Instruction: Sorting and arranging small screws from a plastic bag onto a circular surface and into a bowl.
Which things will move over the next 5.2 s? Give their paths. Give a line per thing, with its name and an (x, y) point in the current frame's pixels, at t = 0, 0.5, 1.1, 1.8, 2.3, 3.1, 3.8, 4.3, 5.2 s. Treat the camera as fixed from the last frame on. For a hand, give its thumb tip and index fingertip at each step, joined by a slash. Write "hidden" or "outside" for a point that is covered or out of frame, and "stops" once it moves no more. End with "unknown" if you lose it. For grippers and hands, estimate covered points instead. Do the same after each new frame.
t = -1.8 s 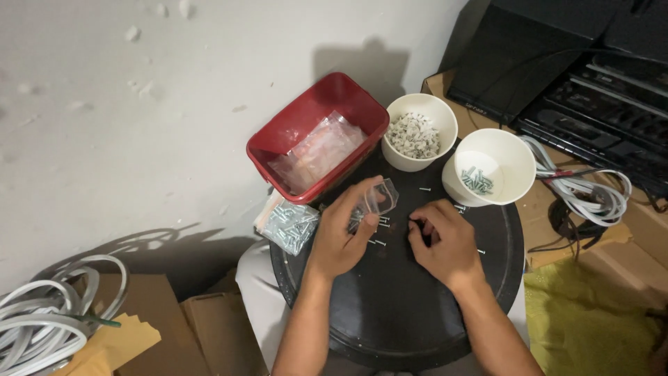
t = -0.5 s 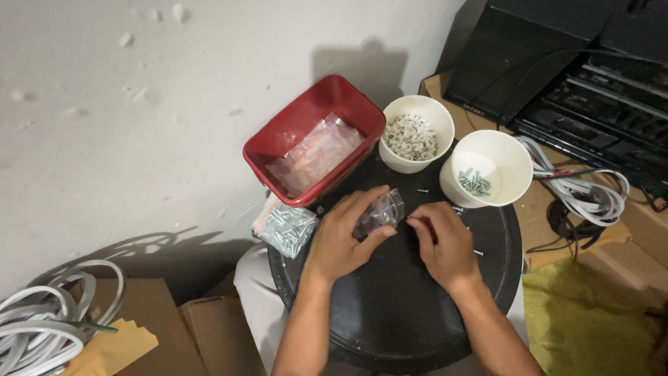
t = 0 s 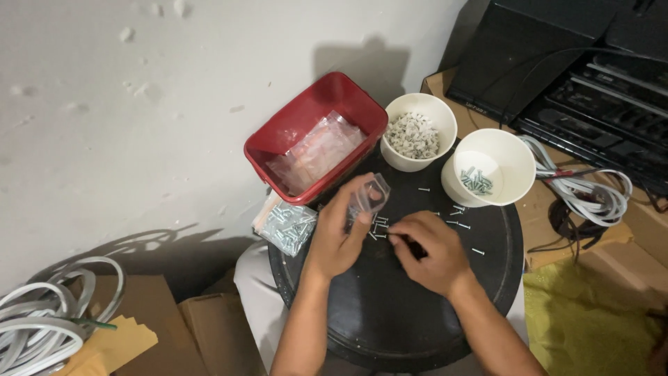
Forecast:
small clear zip bag of screws: (367, 201) (375, 206) (367, 199) (375, 203) (384, 211) (383, 212) (374, 204) (380, 207) (372, 202)
left hand: (369, 210)/(373, 177) (386, 219)/(377, 180) (362, 211)/(373, 178) (372, 210)/(382, 184) (395, 223)/(393, 193) (400, 227)/(390, 191) (379, 213)/(381, 183) (387, 217)/(386, 187) (372, 208)/(381, 180)
right hand: (390, 234)/(388, 230) (390, 231)/(391, 230) (389, 231)/(384, 230) (385, 234)/(387, 233) (412, 217)/(409, 217) (416, 210)/(415, 213) (392, 258)/(394, 259) (400, 251)/(409, 250) (393, 222)/(383, 220)

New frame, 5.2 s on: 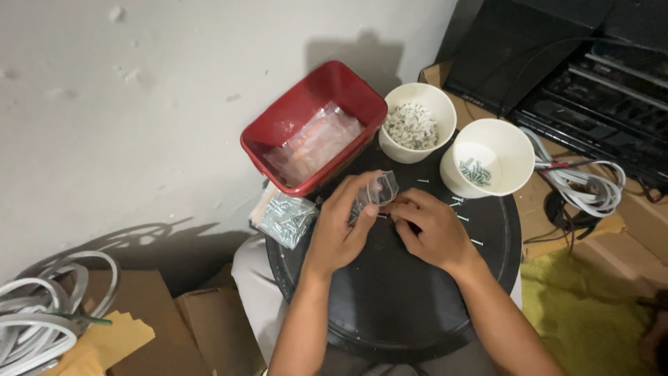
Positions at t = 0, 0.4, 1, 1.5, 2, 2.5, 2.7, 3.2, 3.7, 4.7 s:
left hand: (374, 201)/(383, 172) (379, 204)/(385, 175) (391, 207)/(384, 176) (373, 197)/(378, 170) (383, 205)/(384, 175) (374, 199)/(379, 170) (391, 208)/(384, 174) (370, 200)/(379, 167) stops
right hand: (394, 215)/(383, 213) (393, 210)/(390, 211) (414, 201)/(408, 197) (383, 219)/(388, 223) (408, 203)/(409, 199) (384, 220)/(385, 222) (412, 201)/(407, 199) (387, 217)/(379, 212) (390, 214)/(390, 215) (421, 193)/(420, 193)

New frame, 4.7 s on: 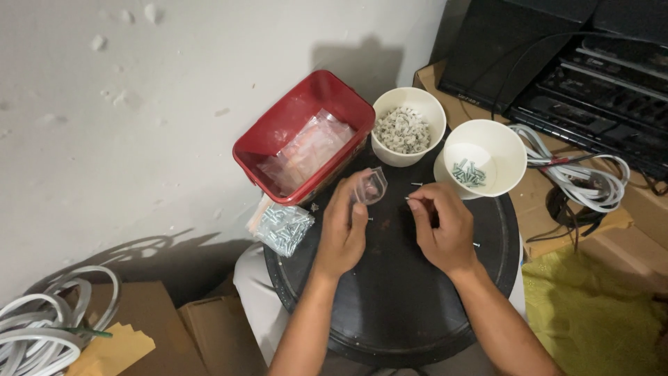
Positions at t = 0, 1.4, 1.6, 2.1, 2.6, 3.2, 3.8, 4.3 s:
small clear zip bag of screws: (367, 189) (352, 186) (366, 195) (348, 186) (353, 187) (367, 195) (379, 214) (391, 220)
left hand: (359, 200)/(369, 169) (339, 197)/(353, 168) (371, 206)/(367, 175) (328, 192)/(353, 168) (337, 196)/(355, 168) (372, 205)/(370, 174) (349, 203)/(395, 195) (376, 206)/(390, 199)
right hand: (413, 196)/(411, 196) (380, 218)/(379, 220) (408, 200)/(402, 198) (385, 214)/(378, 205) (374, 211)/(373, 197) (405, 196)/(404, 198) (392, 208)/(396, 197) (403, 205)/(402, 204)

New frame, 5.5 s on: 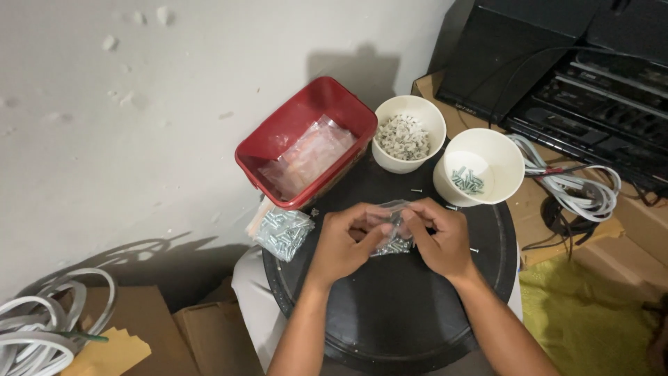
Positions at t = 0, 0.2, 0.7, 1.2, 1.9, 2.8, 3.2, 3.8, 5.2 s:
small clear zip bag of screws: (392, 230) (389, 230) (389, 233) (393, 244) (391, 236) (389, 240) (387, 235) (396, 211) (399, 219)
left hand: (391, 231)/(390, 214) (381, 216)/(383, 211) (381, 218)/(382, 224) (391, 225)/(390, 230) (385, 219)/(382, 219) (393, 222)/(393, 225) (393, 221)/(397, 217) (398, 234)/(395, 206) (397, 208)/(402, 214)
right hand: (406, 210)/(399, 212) (404, 211)/(400, 211) (408, 212)/(403, 213) (399, 222)/(401, 218) (399, 219)/(400, 215) (398, 218)/(397, 218) (396, 219)/(393, 217) (401, 216)/(402, 197) (400, 216)/(397, 221)

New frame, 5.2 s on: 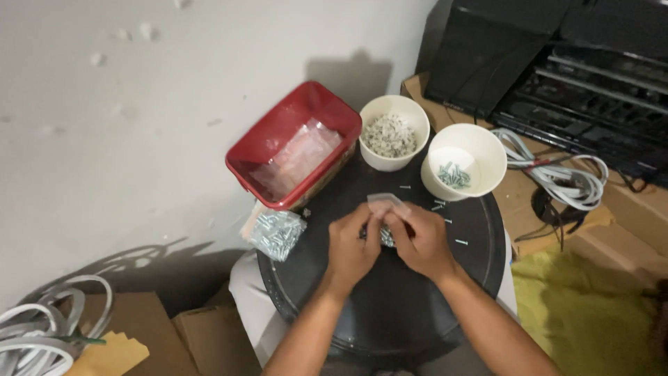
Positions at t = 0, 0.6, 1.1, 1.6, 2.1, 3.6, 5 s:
small clear zip bag of screws: (387, 215) (400, 215) (364, 227) (267, 242) (265, 239) (277, 236) (281, 241)
left hand: (384, 204)/(390, 210) (402, 230)/(397, 208) (372, 249)/(369, 230) (278, 267)/(256, 238) (273, 254)/(242, 229) (267, 246)/(258, 215) (385, 265)/(388, 237)
right hand: (389, 213)/(387, 217) (421, 203)/(411, 226) (381, 223)/(378, 227) (298, 258)/(302, 243) (299, 246)/(302, 230) (305, 223)/(297, 220) (473, 240)/(478, 221)

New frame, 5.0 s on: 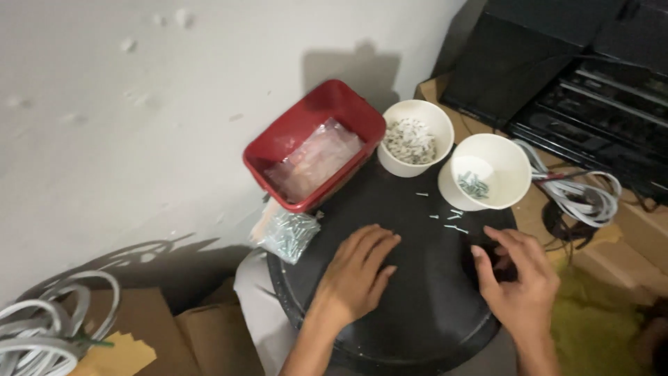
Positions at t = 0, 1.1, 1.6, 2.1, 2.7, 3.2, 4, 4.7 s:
small silver screw: (461, 230) hidden (445, 232) (391, 236) (386, 239) stops
small silver screw: (454, 217) (454, 217) (454, 217) (454, 217) (450, 223) (391, 226) stops
left hand: (391, 267)/(397, 239) (368, 252)/(349, 215) (370, 251)/(350, 214) (370, 251)/(359, 218) (369, 252)/(359, 221) (352, 242)/(349, 215) (358, 245)/(356, 221) (361, 246)/(358, 224)
right hand: (481, 248)/(488, 229) (399, 241)/(391, 233) (451, 235)/(446, 229) (396, 239)/(390, 230) (453, 228)/(454, 220) (396, 228)/(393, 222) (427, 205)/(455, 176) (446, 201)/(463, 199)

